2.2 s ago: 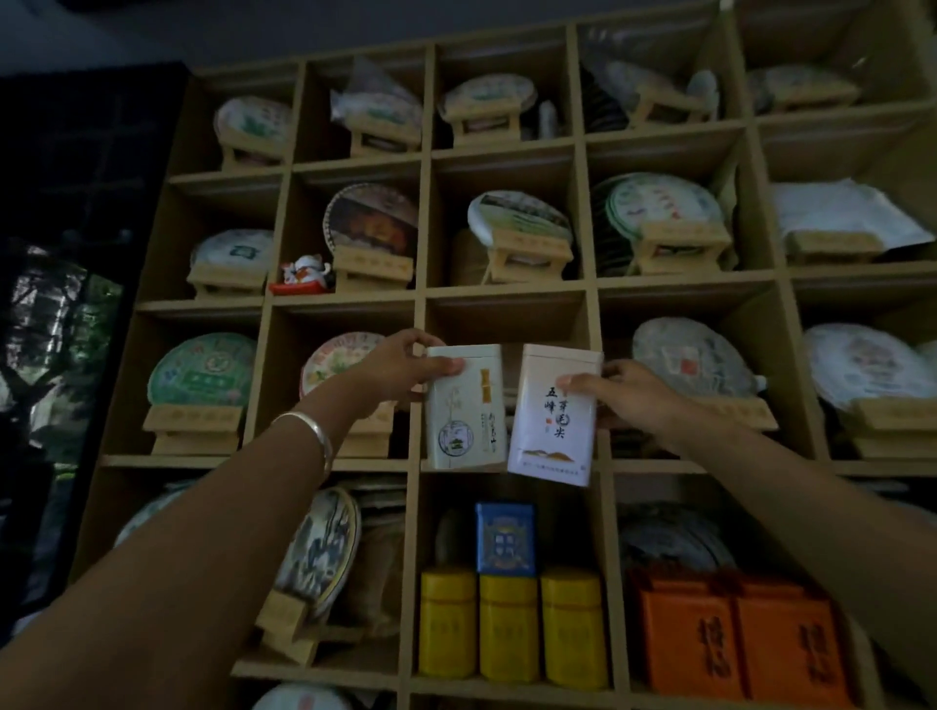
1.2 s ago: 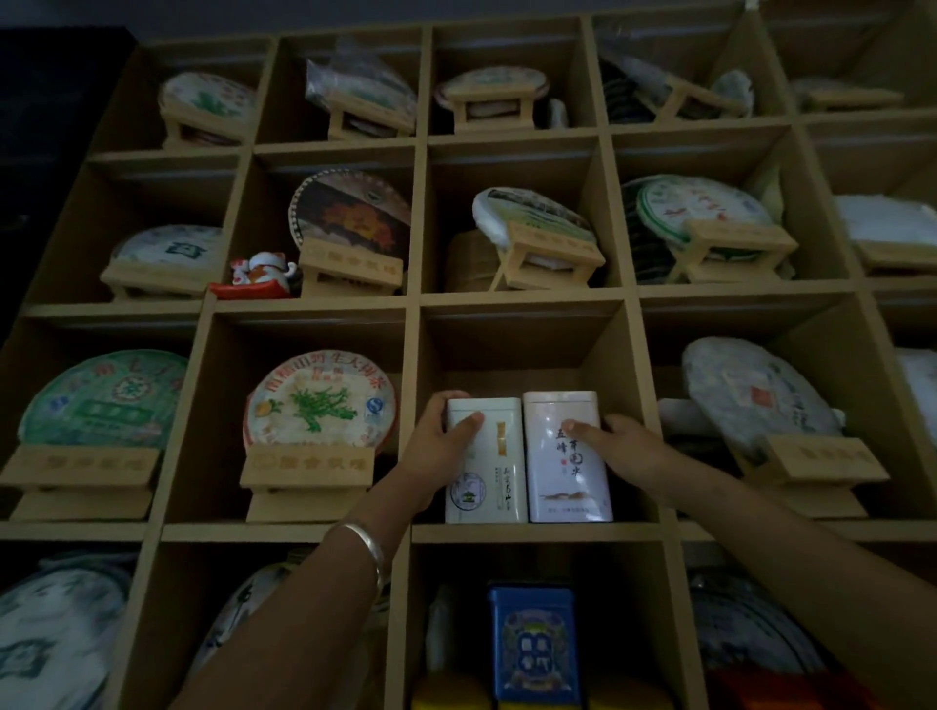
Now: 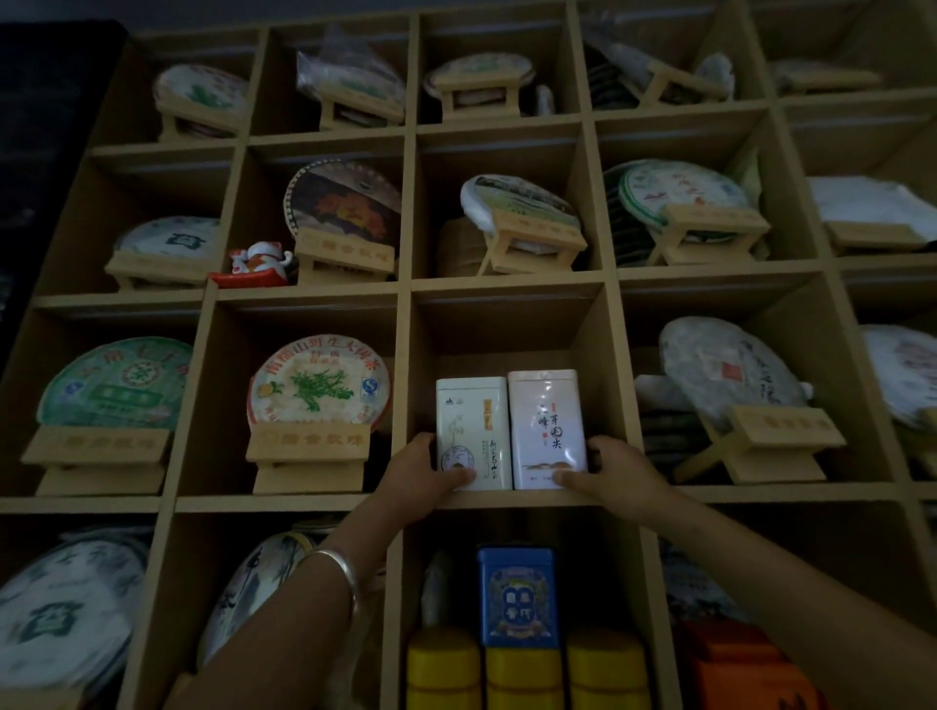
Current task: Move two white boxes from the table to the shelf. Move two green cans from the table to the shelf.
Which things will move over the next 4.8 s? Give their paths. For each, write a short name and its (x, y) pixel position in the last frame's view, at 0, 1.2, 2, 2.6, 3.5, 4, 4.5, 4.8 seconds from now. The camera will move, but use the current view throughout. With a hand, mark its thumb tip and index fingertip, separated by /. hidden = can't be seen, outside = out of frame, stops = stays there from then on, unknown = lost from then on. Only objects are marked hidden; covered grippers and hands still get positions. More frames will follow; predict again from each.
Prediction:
left hand: (473, 470)/(450, 441) (558, 466)/(547, 436) unknown
right hand: (553, 476)/(563, 453) (678, 512)/(692, 523) unknown

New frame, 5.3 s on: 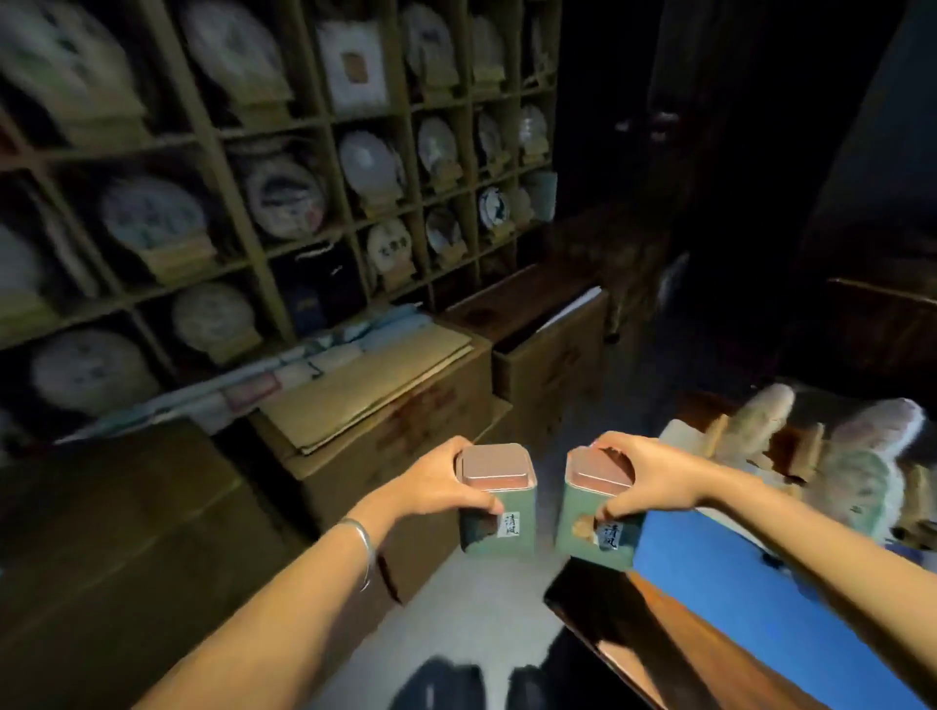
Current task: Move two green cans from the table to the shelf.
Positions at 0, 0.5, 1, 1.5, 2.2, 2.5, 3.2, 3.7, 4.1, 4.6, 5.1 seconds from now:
gray-green square can with pink lid: (496, 501) (90, 368) outside outside outside outside outside outside outside outside outside
gray-green square can with pink lid: (599, 508) (201, 340) outside outside outside outside outside outside outside outside outside
left hand: (501, 510)/(481, 467) (82, 370)/(61, 329) outside outside outside outside outside outside outside outside outside
right hand: (598, 517)/(591, 457) (189, 346)/(177, 294) outside outside outside outside outside outside outside outside outside

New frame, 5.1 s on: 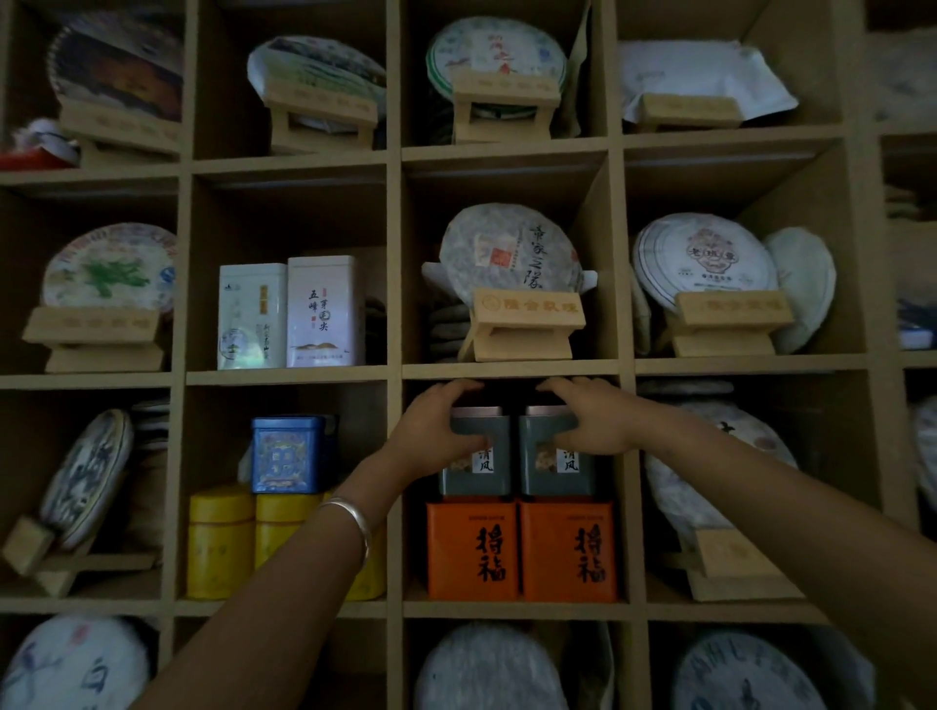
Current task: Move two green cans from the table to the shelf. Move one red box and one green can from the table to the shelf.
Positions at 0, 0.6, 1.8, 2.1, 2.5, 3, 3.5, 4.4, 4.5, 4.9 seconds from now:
left hand: (487, 439)/(480, 381) (517, 441)/(515, 390) unknown
right hand: (548, 440)/(537, 379) (596, 459)/(583, 394) unknown

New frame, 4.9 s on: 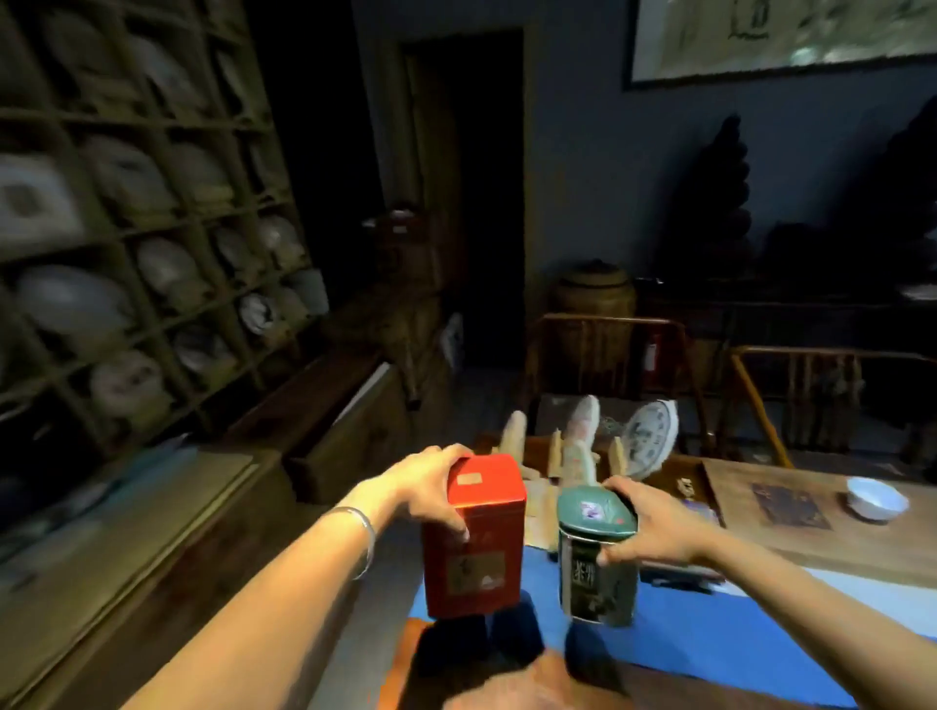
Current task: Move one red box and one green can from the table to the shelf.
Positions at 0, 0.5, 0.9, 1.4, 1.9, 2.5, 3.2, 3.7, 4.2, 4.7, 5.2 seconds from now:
tall red tea box: (474, 536) outside outside hidden hidden hidden hidden hidden hidden hidden hidden
dark green rounded tea can: (597, 555) (66, 585) outside outside outside outside outside outside outside outside outside
left hand: (469, 536)/(471, 452) outside outside unknown
right hand: (598, 563)/(598, 496) (2, 599)/(35, 499) outside outside outside outside outside outside outside outside outside

